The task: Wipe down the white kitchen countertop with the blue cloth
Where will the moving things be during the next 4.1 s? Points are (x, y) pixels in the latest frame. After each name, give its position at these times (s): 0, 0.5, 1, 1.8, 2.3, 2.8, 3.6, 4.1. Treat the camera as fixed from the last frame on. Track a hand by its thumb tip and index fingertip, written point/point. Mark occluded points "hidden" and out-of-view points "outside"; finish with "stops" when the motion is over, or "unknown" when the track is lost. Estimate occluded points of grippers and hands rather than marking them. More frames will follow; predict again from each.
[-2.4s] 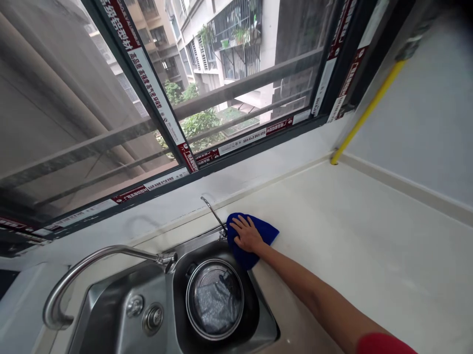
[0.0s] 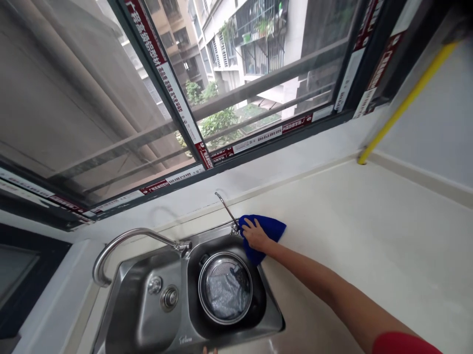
blue cloth: (259, 237) (276, 271) (338, 297) (361, 277) (300, 291) outside outside (320, 335)
right hand: (249, 237)/(244, 236) (265, 274)/(258, 274) (328, 298)/(307, 279) (343, 269)/(333, 247) (292, 293)/(272, 273) outside/(337, 333) outside/(423, 341) (304, 326)/(301, 293)

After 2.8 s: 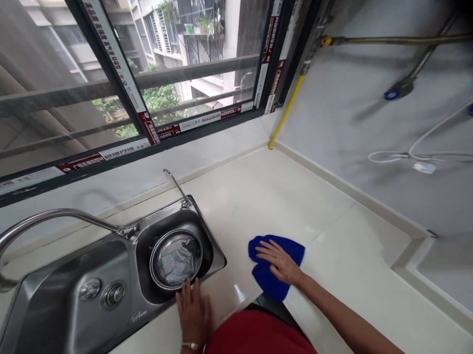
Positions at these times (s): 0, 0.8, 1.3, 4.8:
blue cloth: (275, 265) (301, 267) (247, 263) (357, 233)
left hand: (201, 297)/(196, 281) (215, 285)/(212, 269) (216, 285)/(212, 269) unknown
right hand: (273, 267)/(256, 258) (294, 262)/(293, 245) (238, 262)/(236, 240) (354, 224)/(368, 217)

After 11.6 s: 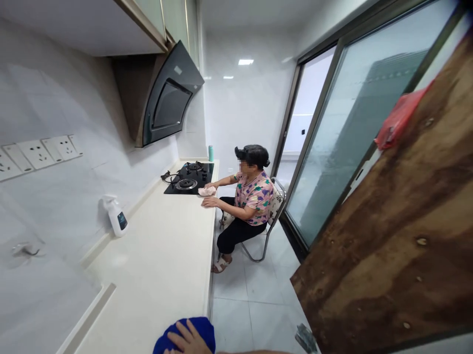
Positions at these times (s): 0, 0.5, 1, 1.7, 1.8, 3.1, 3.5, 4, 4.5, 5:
blue cloth: (186, 339) outside outside outside outside outside stops
right hand: outside outside (204, 346)/(191, 350) (198, 330)/(194, 336) (199, 331)/(195, 337) outside outside outside outside outside

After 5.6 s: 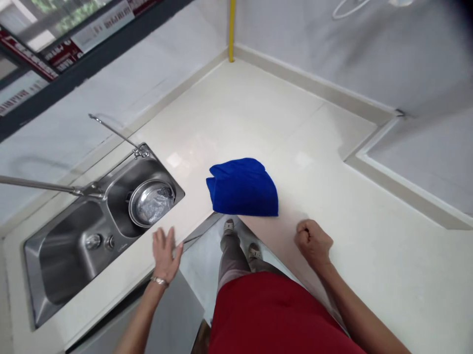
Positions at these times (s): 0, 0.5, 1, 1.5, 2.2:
blue cloth: (243, 188) (242, 185) (247, 194) (273, 182) (296, 167)
left hand: (179, 244)/(170, 229) (261, 196)/(256, 177) (265, 213)/(266, 188) (290, 207)/(298, 182) (330, 185)/(326, 158)
right hand: (306, 232)/(299, 233) (304, 228)/(298, 229) (304, 226)/(298, 225) (307, 222)/(302, 221) (342, 261)/(340, 257)

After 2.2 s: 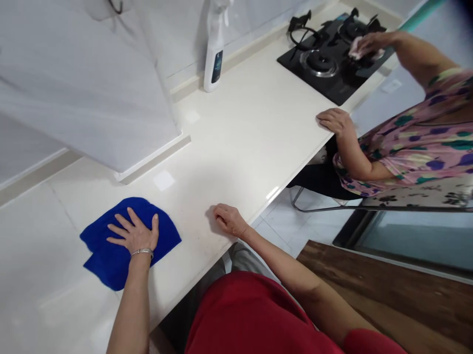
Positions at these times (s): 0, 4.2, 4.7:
right hand: (220, 218)/(217, 221) (208, 240)/(197, 226) (230, 215)/(220, 208)

